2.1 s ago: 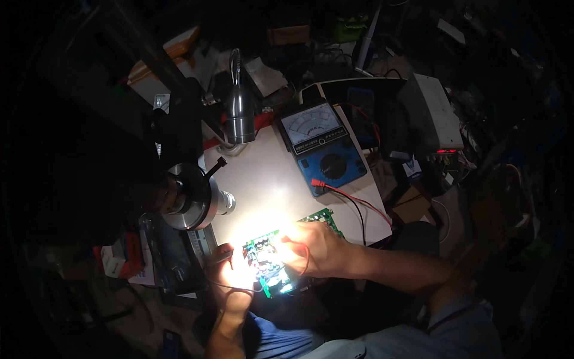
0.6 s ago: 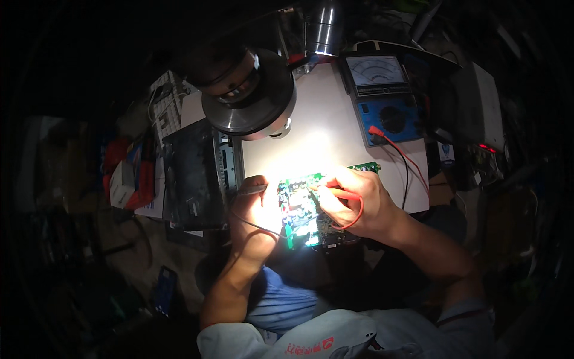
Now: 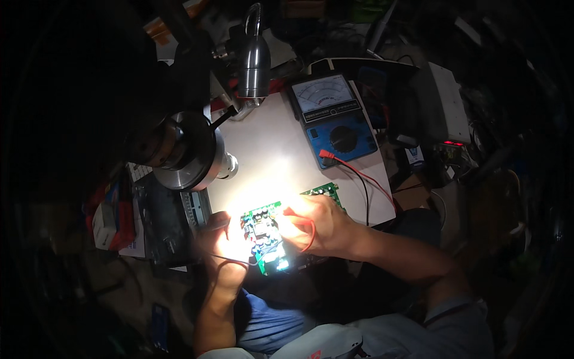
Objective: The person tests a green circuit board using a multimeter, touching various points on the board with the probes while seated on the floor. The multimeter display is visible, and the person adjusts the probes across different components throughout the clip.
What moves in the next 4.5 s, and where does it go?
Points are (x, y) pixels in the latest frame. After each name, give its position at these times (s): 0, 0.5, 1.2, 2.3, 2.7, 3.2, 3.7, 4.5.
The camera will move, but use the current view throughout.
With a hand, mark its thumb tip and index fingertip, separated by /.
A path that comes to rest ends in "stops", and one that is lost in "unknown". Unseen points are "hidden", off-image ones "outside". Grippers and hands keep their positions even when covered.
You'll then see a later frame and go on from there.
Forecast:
red multimeter probe: (292, 215) (293, 217) (303, 224) (284, 229) (293, 241) (379, 148) (358, 137) (355, 138)
black multimeter probe: (218, 225) (216, 226) (224, 220) (219, 226) (215, 227) (208, 233) stops
right hand: (283, 232)/(288, 219) (282, 229)/(288, 217) (287, 232)/(288, 226) (276, 242)/(275, 228) (282, 243)/(276, 228) (358, 140)/(359, 120) (343, 143)/(341, 126) (335, 144)/(337, 130)

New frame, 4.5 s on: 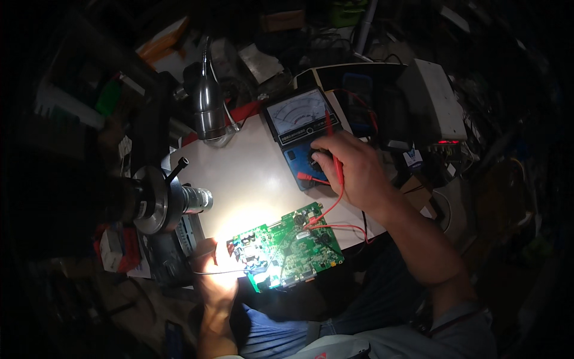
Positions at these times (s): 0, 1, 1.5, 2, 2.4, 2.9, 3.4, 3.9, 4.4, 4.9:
red multimeter probe: (335, 154) (309, 222) (293, 222) (294, 221) (288, 224) (280, 223) stops
black multimeter probe: (205, 253) (212, 246) (217, 243) (217, 242) (215, 246) (210, 248) stops
left hand: (224, 245)/(225, 247) (227, 239)/(232, 242) (229, 238)/(233, 241) (232, 237)/(233, 239) (230, 240)/(233, 244) (230, 240)/(229, 244) (225, 242)/(225, 240) (231, 247)/(229, 245) (227, 242)/(226, 240) (224, 241)/(224, 241)
right hand: (316, 162)/(316, 148) (287, 227)/(276, 220) (275, 228)/(275, 225) (276, 230)/(278, 226) (273, 231)/(275, 228) (271, 234)/(281, 228) (271, 234)/(279, 228) (268, 232)/(281, 228) (270, 230)/(276, 228) (270, 231)/(282, 229)

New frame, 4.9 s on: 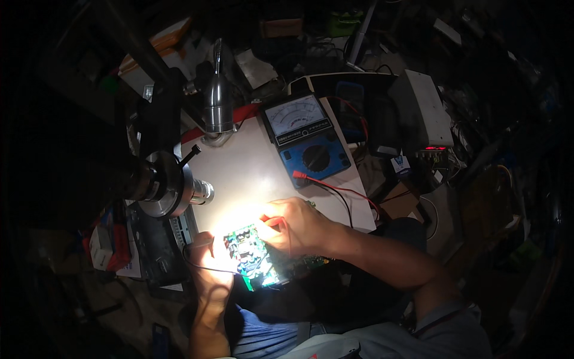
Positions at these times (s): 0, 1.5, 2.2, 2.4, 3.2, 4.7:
red multimeter probe: (272, 222) (329, 159) (306, 201) (290, 222) (288, 217) (273, 220)
black multimeter probe: (202, 246) (201, 245) (207, 241) (209, 240) (211, 238) (205, 243)
right hand: (264, 228)/(276, 226) (316, 161)/(310, 149) (286, 211)/(274, 200) (276, 233)/(268, 227) (270, 229)/(268, 223) (266, 232)/(266, 225)

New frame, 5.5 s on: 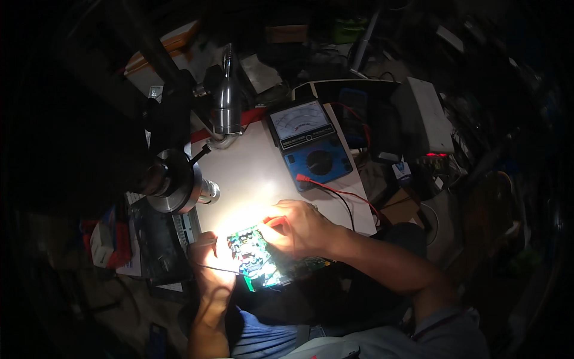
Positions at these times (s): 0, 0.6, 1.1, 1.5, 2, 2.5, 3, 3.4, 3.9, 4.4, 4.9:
red multimeter probe: (274, 222) (274, 222) (274, 221) (274, 220) (274, 220) (274, 220) (275, 219) (281, 217) (284, 216) (287, 219) (279, 224)
left hand: (223, 239)/(223, 246) (226, 242)/(221, 244) (228, 243)/(224, 245) (229, 244)/(224, 247) (227, 243)/(221, 242) (226, 242)/(222, 242) (231, 242)/(225, 245) (225, 237)/(225, 237) (225, 235)/(227, 238) (226, 235)/(224, 233) (225, 236)/(228, 240)
right hand: (266, 232)/(265, 223) (264, 231)/(265, 225) (265, 232)/(267, 224) (265, 232)/(268, 225) (265, 233)/(268, 224) (265, 231)/(267, 225) (265, 230)/(266, 223) (270, 229)/(269, 222) (273, 228)/(268, 222) (270, 233)/(272, 229) (267, 237)/(270, 234)

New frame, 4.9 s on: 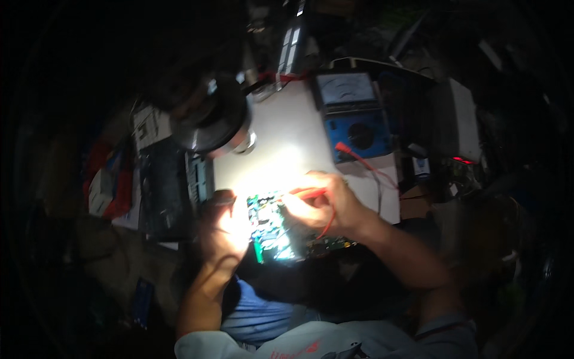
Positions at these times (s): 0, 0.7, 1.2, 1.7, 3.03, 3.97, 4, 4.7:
red multimeter probe: (306, 193) (302, 192) (328, 174) (319, 182) (308, 185) (315, 182) (314, 183) (306, 213)
left hand: (239, 197)/(242, 202) (239, 197)/(241, 202) (240, 196)/(242, 200) (246, 197)/(242, 195) (246, 202)/(244, 201) (241, 195)/(241, 198) (241, 195)/(241, 198) (251, 203)/(244, 194)
right hand: (291, 206)/(293, 203) (289, 205)/(292, 199) (300, 187)/(302, 184) (297, 191)/(295, 187) (292, 194)/(292, 189) (297, 194)/(294, 186) (297, 194)/(294, 187) (290, 217)/(284, 205)

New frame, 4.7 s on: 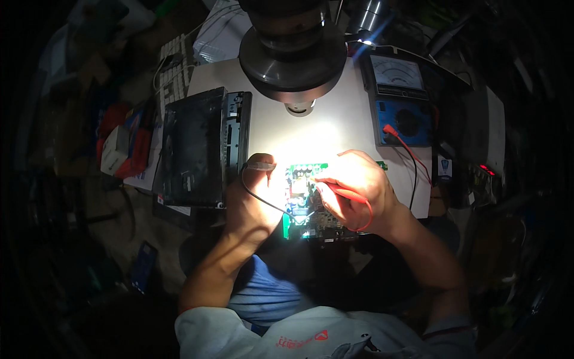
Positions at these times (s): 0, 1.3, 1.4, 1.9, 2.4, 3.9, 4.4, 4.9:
red multimeter probe: (343, 192) (321, 204) (322, 204) (321, 204) (370, 184) (427, 206) (366, 132) (335, 122)
black multimeter probe: (261, 166) (252, 169) (254, 169) (254, 168) (254, 168) (242, 170) (258, 173) (260, 175)
left hand: (282, 175)/(276, 164) (270, 167)/(270, 173) (271, 167)/(272, 173) (273, 169)/(272, 174) (272, 167)/(271, 171) (250, 171)/(259, 161) (276, 170)/(280, 163) (278, 174)/(280, 165)
right hand: (325, 194)/(321, 181) (313, 199)/(314, 191) (314, 200)/(317, 195) (313, 200)/(312, 187) (345, 189)/(345, 177) (416, 207)/(418, 198) (343, 133)/(339, 137) (317, 121)/(320, 139)

